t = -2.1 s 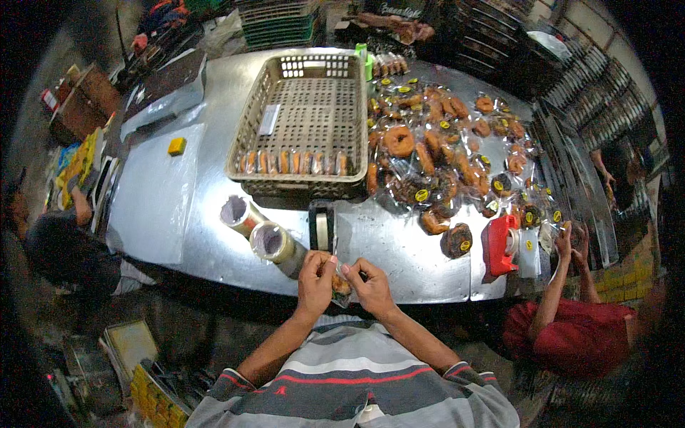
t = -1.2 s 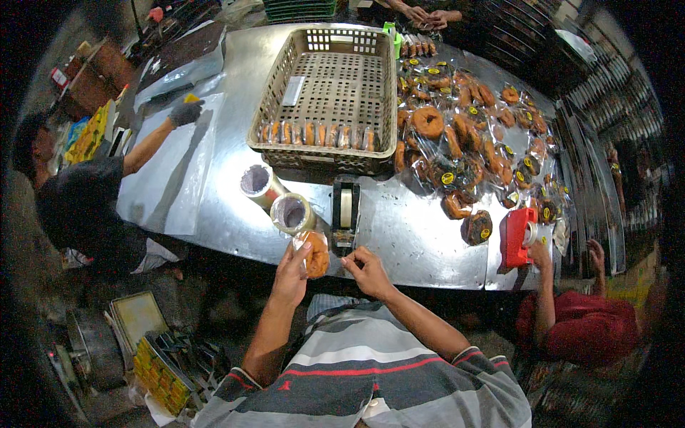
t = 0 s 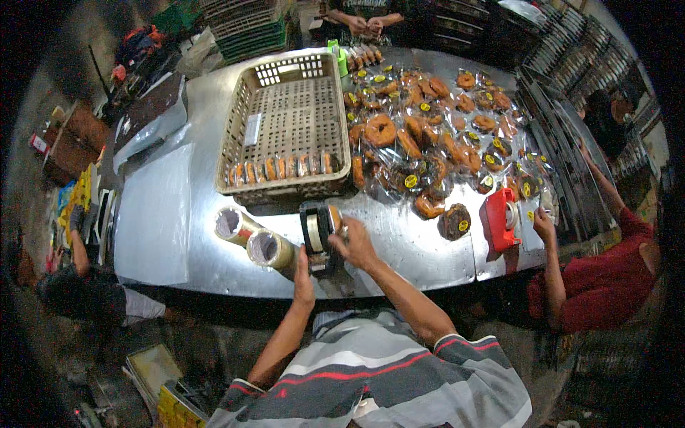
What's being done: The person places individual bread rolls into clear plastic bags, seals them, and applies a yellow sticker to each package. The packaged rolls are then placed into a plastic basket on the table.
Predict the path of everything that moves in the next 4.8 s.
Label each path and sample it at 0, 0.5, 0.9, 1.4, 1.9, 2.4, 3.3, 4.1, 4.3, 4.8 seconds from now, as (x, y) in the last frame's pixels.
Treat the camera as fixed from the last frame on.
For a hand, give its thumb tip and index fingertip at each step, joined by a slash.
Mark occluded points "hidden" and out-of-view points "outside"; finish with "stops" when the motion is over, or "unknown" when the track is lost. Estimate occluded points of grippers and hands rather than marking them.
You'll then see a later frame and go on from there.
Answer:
bagged chocolate donut: (359, 172) (369, 177) (364, 245) (351, 267) (338, 275) (339, 278) (292, 280) (341, 284) (355, 221) (345, 216)
left hand: (298, 253)/(300, 243) (330, 246)/(328, 230) (358, 246)/(360, 235) (343, 237)/(347, 244) (320, 240)/(316, 226) (339, 260)/(338, 258) (291, 274)/(289, 260) (327, 266)/(345, 266) (297, 244)/(307, 238) (328, 230)/(336, 226)
right hand: (333, 237)/(344, 216) (371, 182)/(381, 174) (384, 248)/(382, 237) (365, 246)/(365, 242) (343, 257)/(340, 247) (345, 255)/(346, 252) (314, 257)/(321, 260) (342, 295)/(343, 266) (350, 234)/(361, 218) (445, 228)/(476, 209)

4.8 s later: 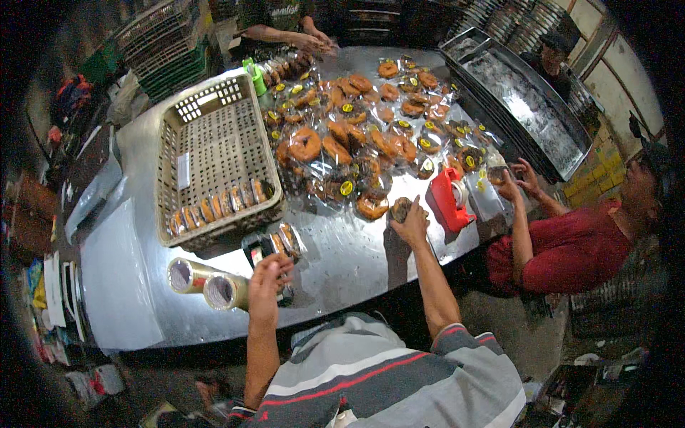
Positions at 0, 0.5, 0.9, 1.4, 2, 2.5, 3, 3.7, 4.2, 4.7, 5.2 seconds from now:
bagged chocolate donut: (402, 211) (325, 275) (294, 279) (292, 301) (286, 317) (260, 319) (269, 316) (301, 239) stops
bagged chocolate donut: (339, 186) (339, 186) (339, 186) (339, 186) (339, 186) (339, 186) (339, 186) (339, 186) (325, 217) (319, 298) (291, 298)
left hand: (273, 262)/(280, 255) (318, 254)/(323, 246) (281, 252)/(294, 247) (302, 287)/(294, 278) (273, 293)/(274, 299) (252, 315)/(251, 301) (284, 317)/(273, 294) (266, 282)/(279, 273) (306, 255)/(298, 242) (310, 278)/(316, 266) (270, 273)/(280, 265)
right hand: (394, 223)/(420, 196) (336, 254)/(336, 242) (305, 261)/(316, 230) (300, 271)/(296, 264) (287, 302)/(291, 301) (271, 288)/(279, 288) (285, 324)/(291, 320) (306, 249)/(312, 225) (327, 232)/(331, 216) (314, 269)/(317, 265) (305, 267)/(310, 244)

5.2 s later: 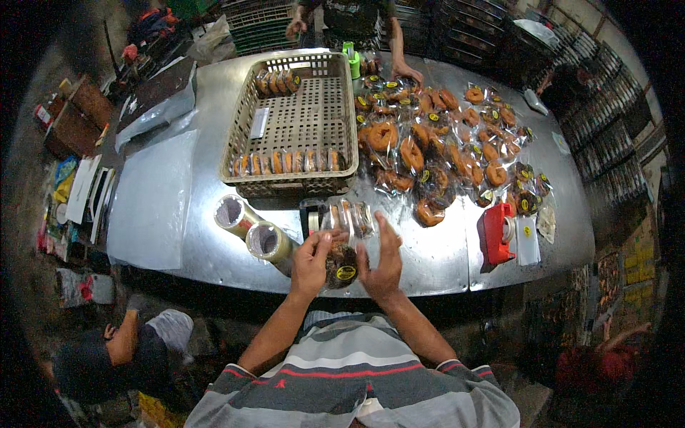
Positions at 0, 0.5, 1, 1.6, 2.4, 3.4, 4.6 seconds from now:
bagged chocolate donut: (341, 264) (343, 281) (335, 280) (295, 275) (355, 266) (371, 218) (371, 218)
bagged chocolate donut: hidden hidden hidden hidden hidden (363, 259) (339, 278)
left hand: (328, 235)/(339, 232) (353, 262)/(347, 258) (327, 255)/(326, 262) (288, 264)/(289, 252) (339, 237)/(355, 241) (348, 227)/(355, 228) (333, 258)/(332, 262)
right hand: (366, 240)/(381, 219) (357, 251)/(356, 248) (337, 263)/(343, 265) (313, 255)/(319, 257) (361, 259)/(370, 240) (363, 267)/(377, 247) (344, 261)/(351, 268)

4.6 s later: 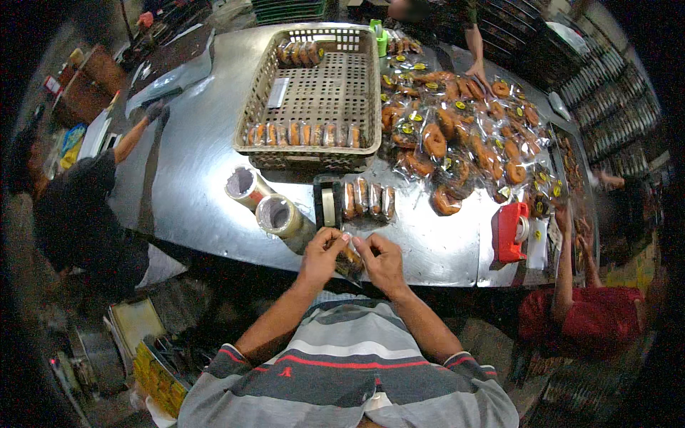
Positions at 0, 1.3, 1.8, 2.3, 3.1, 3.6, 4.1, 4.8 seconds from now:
bagged chocolate donut: (350, 260) (358, 262) (394, 206) (399, 203) stops
bagged chocolate donut: hidden hidden (401, 149) (399, 230) (351, 259) (350, 267) (323, 256) (334, 250)
left hand: (345, 239)/(344, 243) (363, 249)/(371, 244) (419, 149)/(406, 150) (392, 213)/(386, 205) (367, 249)/(362, 242) (348, 235)/(350, 238) (313, 248)/(319, 233) (342, 262)/(335, 230)
right hand: (357, 243)/(363, 251) (366, 256)/(377, 238) (386, 215)/(405, 199) (407, 222)/(405, 211) (370, 231)/(369, 225) (361, 237)/(365, 238) (328, 250)/(334, 238) (341, 259)/(348, 268)

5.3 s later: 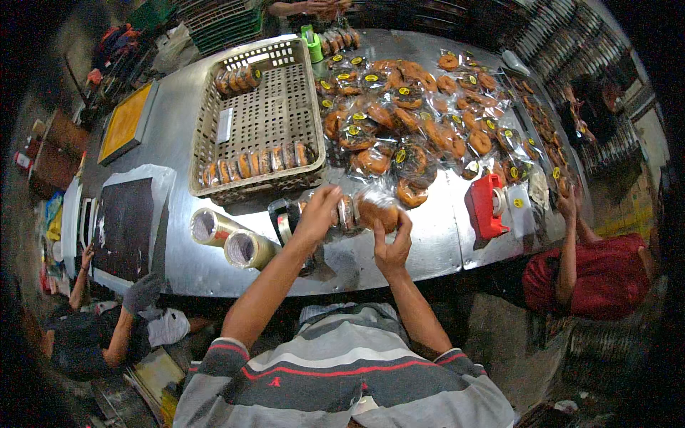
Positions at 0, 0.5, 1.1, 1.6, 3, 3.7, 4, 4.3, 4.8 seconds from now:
bagged chocolate donut: (372, 162) (367, 157) (350, 248) (330, 275) (323, 272) (303, 282) (290, 283) (265, 283) (321, 276)
left hand: (339, 194)/(342, 192) (373, 159)/(359, 156) (333, 210)/(343, 216) (321, 225)/(322, 225) (327, 256)/(324, 255) (299, 262)/(292, 257) (276, 276)/(282, 260) (258, 275)/(264, 260) (326, 278)/(331, 259)
right hand: (374, 225)/(387, 213) (365, 222)/(384, 207) (357, 246)/(360, 223) (341, 247)/(343, 250) (333, 242)/(334, 237) (310, 276)/(309, 264) (297, 257)/(307, 256) (305, 269)/(312, 268) (327, 272)/(340, 267)

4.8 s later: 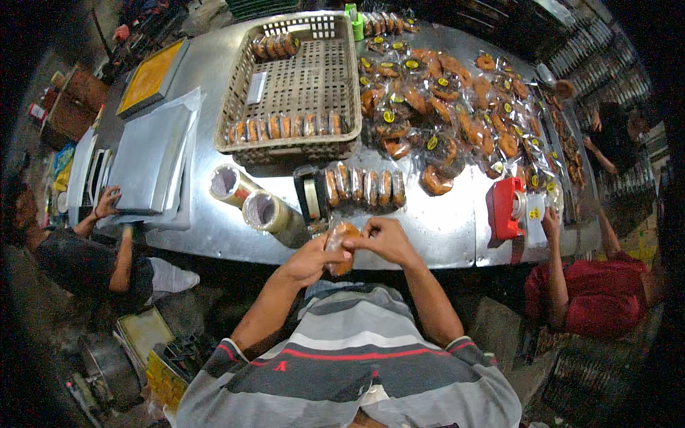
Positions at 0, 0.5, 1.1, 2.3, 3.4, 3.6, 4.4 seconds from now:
bagged chocolate donut: (341, 248) (428, 186) hidden (409, 189) stops
bagged chocolate donut: (395, 147) (399, 150) (399, 189) (344, 244) (288, 246) (311, 241) (420, 194)
left hand: (346, 251)/(352, 233) (403, 152)/(388, 128) (395, 191)/(389, 177) (345, 226)/(343, 218) (288, 244)/(292, 227) (320, 256)/(316, 228) (409, 145)/(412, 132)
right hand: (348, 245)/(360, 242) (416, 196)/(436, 186) (411, 182)/(407, 173) (355, 226)/(357, 221) (333, 247)/(340, 247) (330, 252)/(339, 256) (410, 205)/(427, 193)

